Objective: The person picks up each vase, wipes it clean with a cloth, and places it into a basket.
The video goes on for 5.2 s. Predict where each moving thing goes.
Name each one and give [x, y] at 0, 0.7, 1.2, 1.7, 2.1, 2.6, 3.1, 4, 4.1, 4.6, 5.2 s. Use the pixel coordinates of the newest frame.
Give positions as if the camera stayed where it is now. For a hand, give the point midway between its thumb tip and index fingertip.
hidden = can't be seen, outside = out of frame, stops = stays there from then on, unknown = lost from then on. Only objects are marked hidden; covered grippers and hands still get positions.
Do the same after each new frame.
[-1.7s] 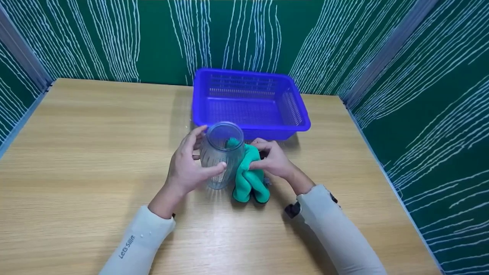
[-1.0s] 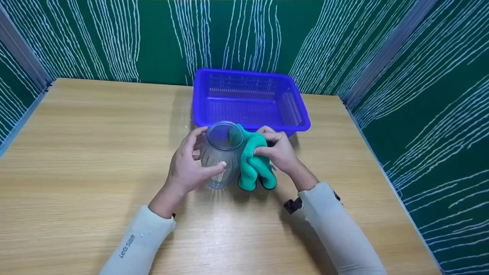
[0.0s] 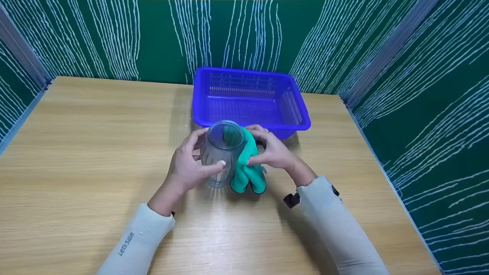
green cleaning cloth: [248, 163] [243, 171] [244, 175] [244, 175] [244, 175] [245, 172] [245, 172] [248, 164] [248, 164] [240, 200] [240, 200]
right hand: [250, 146] [248, 159] [245, 167] [244, 169] [246, 164] [250, 158] [251, 155] [253, 142] [251, 140] [246, 140] [257, 152]

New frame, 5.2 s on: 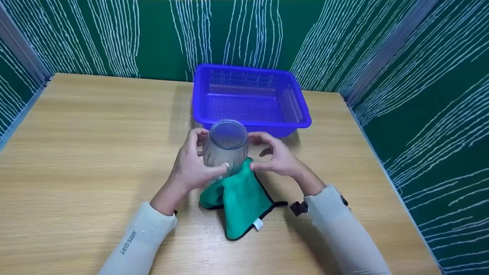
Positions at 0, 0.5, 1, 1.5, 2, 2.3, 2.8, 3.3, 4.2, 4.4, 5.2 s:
green cleaning cloth: [241, 198] [241, 198] [241, 197] [243, 187] [253, 163] [256, 152] [252, 151] [251, 153] [249, 154] [250, 154] [247, 160]
right hand: [257, 150] [257, 168] [259, 170] [263, 160] [270, 137] [270, 126] [261, 124] [258, 134] [253, 137] [252, 137] [254, 146]

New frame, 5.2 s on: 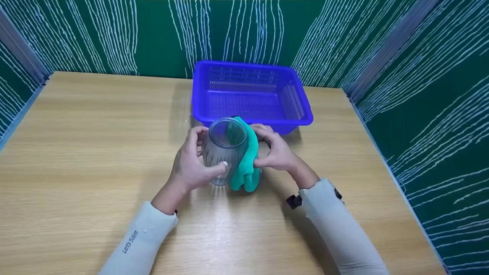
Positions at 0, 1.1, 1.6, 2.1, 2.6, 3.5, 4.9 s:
green cleaning cloth: [247, 159] [243, 169] [242, 173] [242, 173] [243, 172] [244, 166] [245, 151]
right hand: [255, 145] [251, 159] [247, 164] [248, 166] [252, 161] [252, 150] [250, 133]

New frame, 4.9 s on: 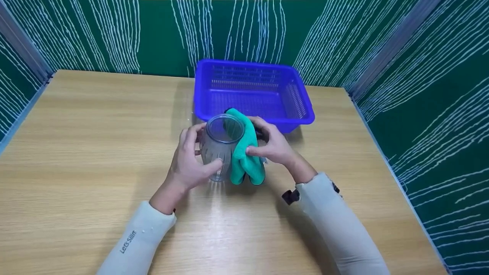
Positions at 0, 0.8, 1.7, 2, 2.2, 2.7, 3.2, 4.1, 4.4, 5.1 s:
green cleaning cloth: [247, 149] [244, 155] [240, 168] [240, 169] [240, 168] [242, 166] [244, 163] [249, 150] stops
right hand: [251, 131] [251, 142] [247, 156] [245, 157] [246, 158] [249, 150] [254, 144] [254, 130] [254, 128] [258, 141]

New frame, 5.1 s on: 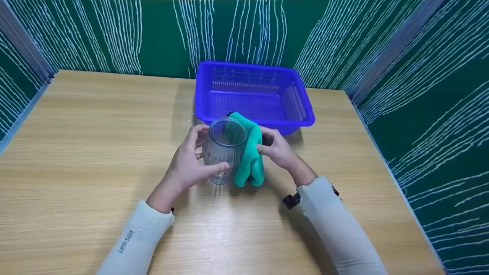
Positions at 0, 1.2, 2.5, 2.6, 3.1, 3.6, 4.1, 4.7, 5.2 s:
green cleaning cloth: [250, 152] [245, 168] [251, 167] [253, 166] [269, 162] [292, 164] [302, 167] [307, 174] [291, 184]
right hand: [259, 142] [253, 155] [267, 154] [269, 153] [286, 150] [306, 152] [320, 156] [315, 161] [289, 170]

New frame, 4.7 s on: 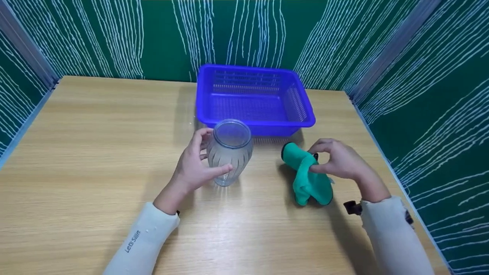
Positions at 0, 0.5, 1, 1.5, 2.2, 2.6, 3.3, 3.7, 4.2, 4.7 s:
clear ribbed glass vase: [229, 152] [229, 151] [229, 152] [230, 152] [229, 152] [229, 151] [229, 151] [227, 147] [216, 127] [222, 103]
green cleaning cloth: [308, 175] [292, 185] [286, 186] stops
left hand: [232, 146] [232, 146] [232, 146] [232, 146] [233, 147] [234, 147] [236, 149] [235, 144] [224, 123] [230, 99]
right hand: [316, 161] [290, 171] [283, 177] [279, 179] [285, 158] [290, 137] [280, 121] stops

